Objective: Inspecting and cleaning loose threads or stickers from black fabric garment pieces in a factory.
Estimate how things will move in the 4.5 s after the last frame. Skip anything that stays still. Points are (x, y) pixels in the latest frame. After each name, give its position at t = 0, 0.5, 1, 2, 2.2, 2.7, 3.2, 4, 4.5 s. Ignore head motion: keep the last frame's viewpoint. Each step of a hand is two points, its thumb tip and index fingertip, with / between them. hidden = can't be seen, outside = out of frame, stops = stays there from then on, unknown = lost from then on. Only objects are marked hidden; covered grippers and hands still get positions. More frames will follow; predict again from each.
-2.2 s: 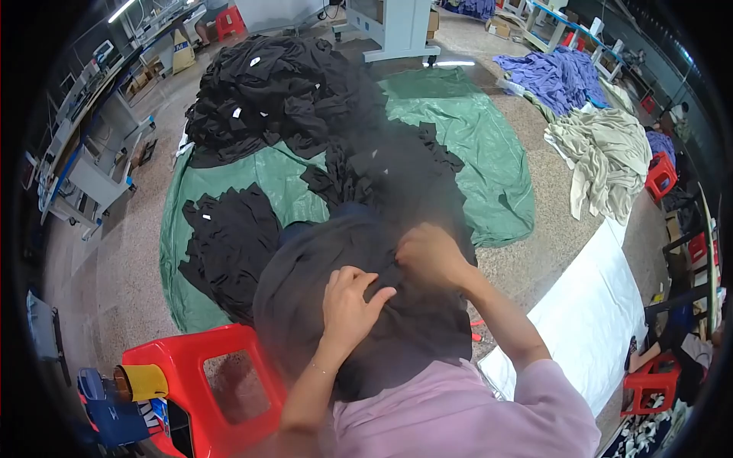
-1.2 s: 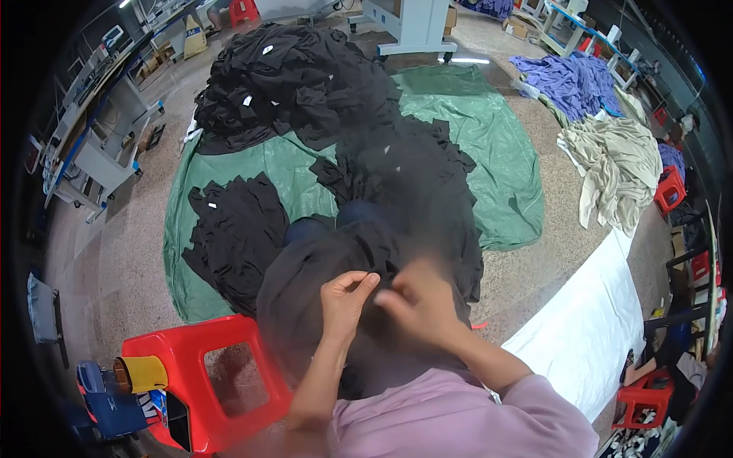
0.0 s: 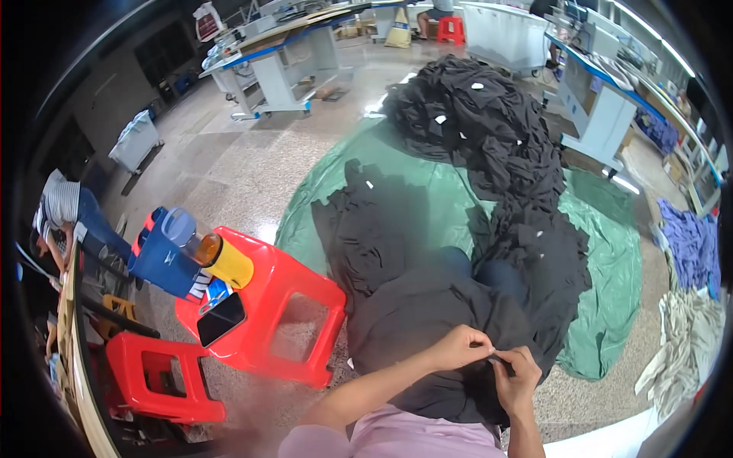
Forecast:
black fabric garment: (435, 341) (435, 339) (436, 338) (462, 347) stops
left hand: (492, 349)/(490, 353) (487, 356)/(488, 351) (485, 354)/(487, 352) (475, 363)/(472, 361) (480, 362)/(478, 362) (475, 359)/(473, 361) (471, 366)/(470, 367) (467, 370)/(470, 369) (467, 363)/(468, 366)
right hand: (496, 361)/(501, 354) (498, 358)/(501, 353) (495, 358)/(499, 354) (447, 393)/(445, 382) (448, 389)/(446, 377) (481, 378)/(488, 367) (479, 381)/(484, 372) (479, 372)/(477, 371) (479, 369)/(476, 371)

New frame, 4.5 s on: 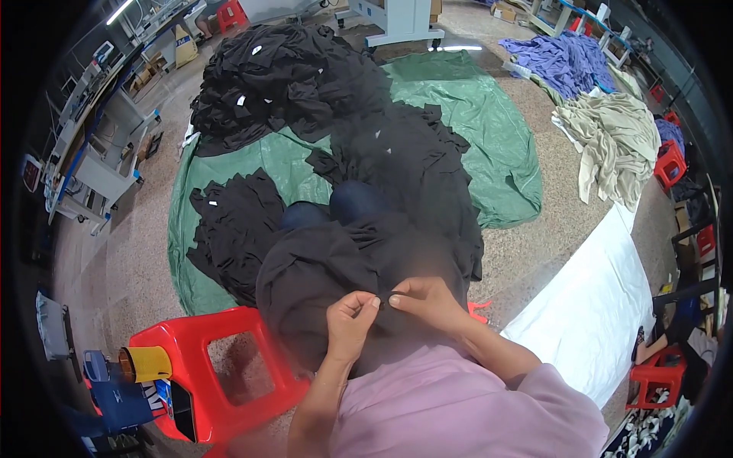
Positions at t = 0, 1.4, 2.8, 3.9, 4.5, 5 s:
black fabric garment: (355, 289) (361, 286) (348, 294) (358, 292) (370, 294) (409, 271)
left hand: (377, 299)/(380, 301) (384, 295)/(382, 293) (395, 307)/(386, 308) (386, 319)/(385, 322) (402, 343)/(351, 259) (268, 302)/(283, 274)
right hand: (390, 298)/(391, 300) (406, 310)/(402, 298) (409, 313)/(404, 301) (397, 316)/(395, 312) (464, 326)/(469, 319) (557, 113)/(552, 99)

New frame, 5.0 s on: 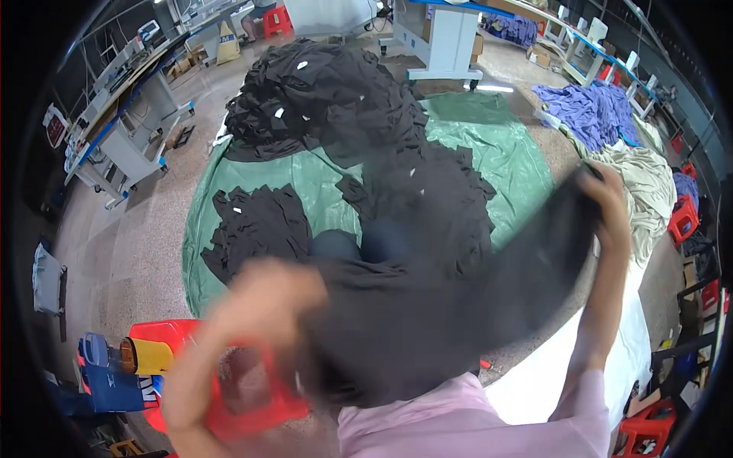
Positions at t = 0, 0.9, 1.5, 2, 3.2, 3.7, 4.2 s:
black fabric garment: hidden (383, 331) (396, 291) (472, 283) (381, 304) (365, 313) (373, 313)
left hand: (290, 326)/(307, 301) (331, 307)/(309, 268) (309, 338)/(300, 299) (280, 342)/(271, 312) (367, 290)/(368, 286) (381, 291)/(374, 289) (377, 285)/(372, 285)
right hand: (584, 176)/(581, 161) (459, 297)/(461, 293) (491, 213)/(485, 196) (669, 147)/(675, 136) (466, 267)/(461, 259) (618, 376)/(523, 438) outside

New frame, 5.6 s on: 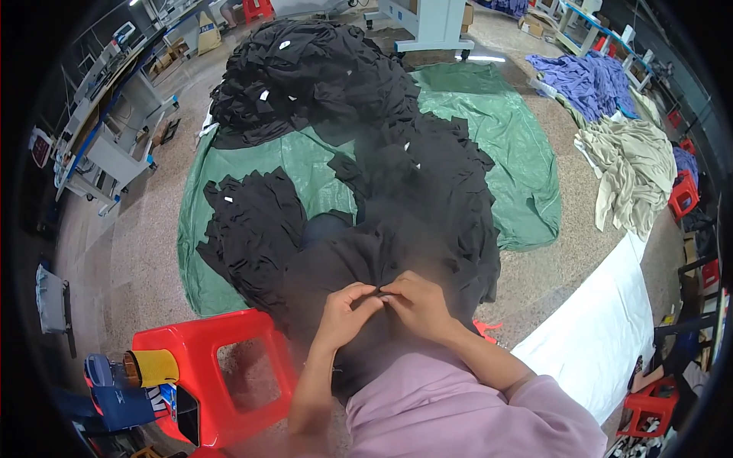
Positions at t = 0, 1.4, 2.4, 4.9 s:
black fabric garment: (378, 292) (381, 295) (400, 275) (391, 278)
left hand: (375, 295)/(375, 295) (371, 277)/(369, 302) (374, 280)/(372, 287) (423, 287)/(424, 294)
right hand: (388, 298)/(388, 289) (380, 308)/(378, 300) (389, 302)/(391, 294) (424, 317)/(426, 309)

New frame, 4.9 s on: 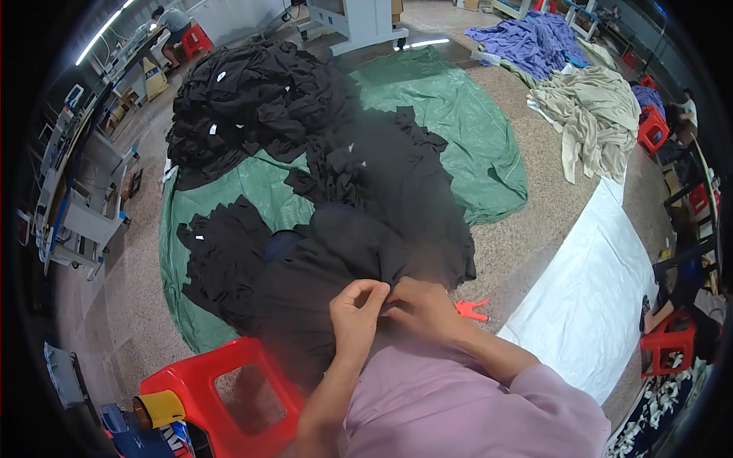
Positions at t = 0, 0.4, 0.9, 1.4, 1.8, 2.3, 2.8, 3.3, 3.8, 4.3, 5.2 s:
left hand: (381, 283)/(385, 289) (359, 277)/(361, 278) (367, 289)/(367, 289) (373, 306)/(374, 305) (369, 312)/(369, 311) (367, 309)/(372, 304) (362, 305)/(372, 302) (360, 304)/(364, 301) (368, 311)/(370, 309) (379, 317)/(378, 306) (371, 312)/(369, 306)
right hand: (392, 311)/(392, 303) (390, 313)/(389, 301) (388, 317)/(386, 311) (387, 317)/(387, 307) (385, 319)/(380, 308) (382, 309)/(379, 302) (386, 305)/(384, 297) (383, 313)/(381, 303) (384, 315)/(380, 306) (390, 311)/(386, 303) (374, 299)/(380, 296)

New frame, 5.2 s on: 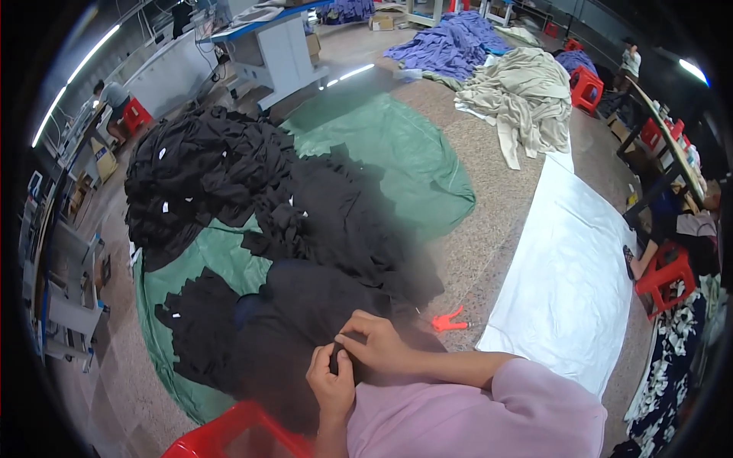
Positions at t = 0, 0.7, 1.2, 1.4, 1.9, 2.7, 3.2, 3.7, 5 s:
black fabric garment: (321, 332) (326, 334) (368, 304) (172, 96) (170, 185) hidden hidden hidden hidden
black fabric garment: hidden hidden hidden hidden (319, 332) (260, 281) (325, 342) (317, 343) (322, 337)
left hand: (343, 351)/(339, 346) (363, 381)/(297, 327) (291, 394)/(284, 376) unknown
right hand: (342, 338)/(347, 334) (388, 380)/(364, 366) (418, 102)/(412, 100) (283, 5)/outside (337, 256)/(338, 252) (392, 13)/(385, 16) (434, 278)/(431, 269) (309, 298)/(308, 295) (353, 354)/(351, 346)

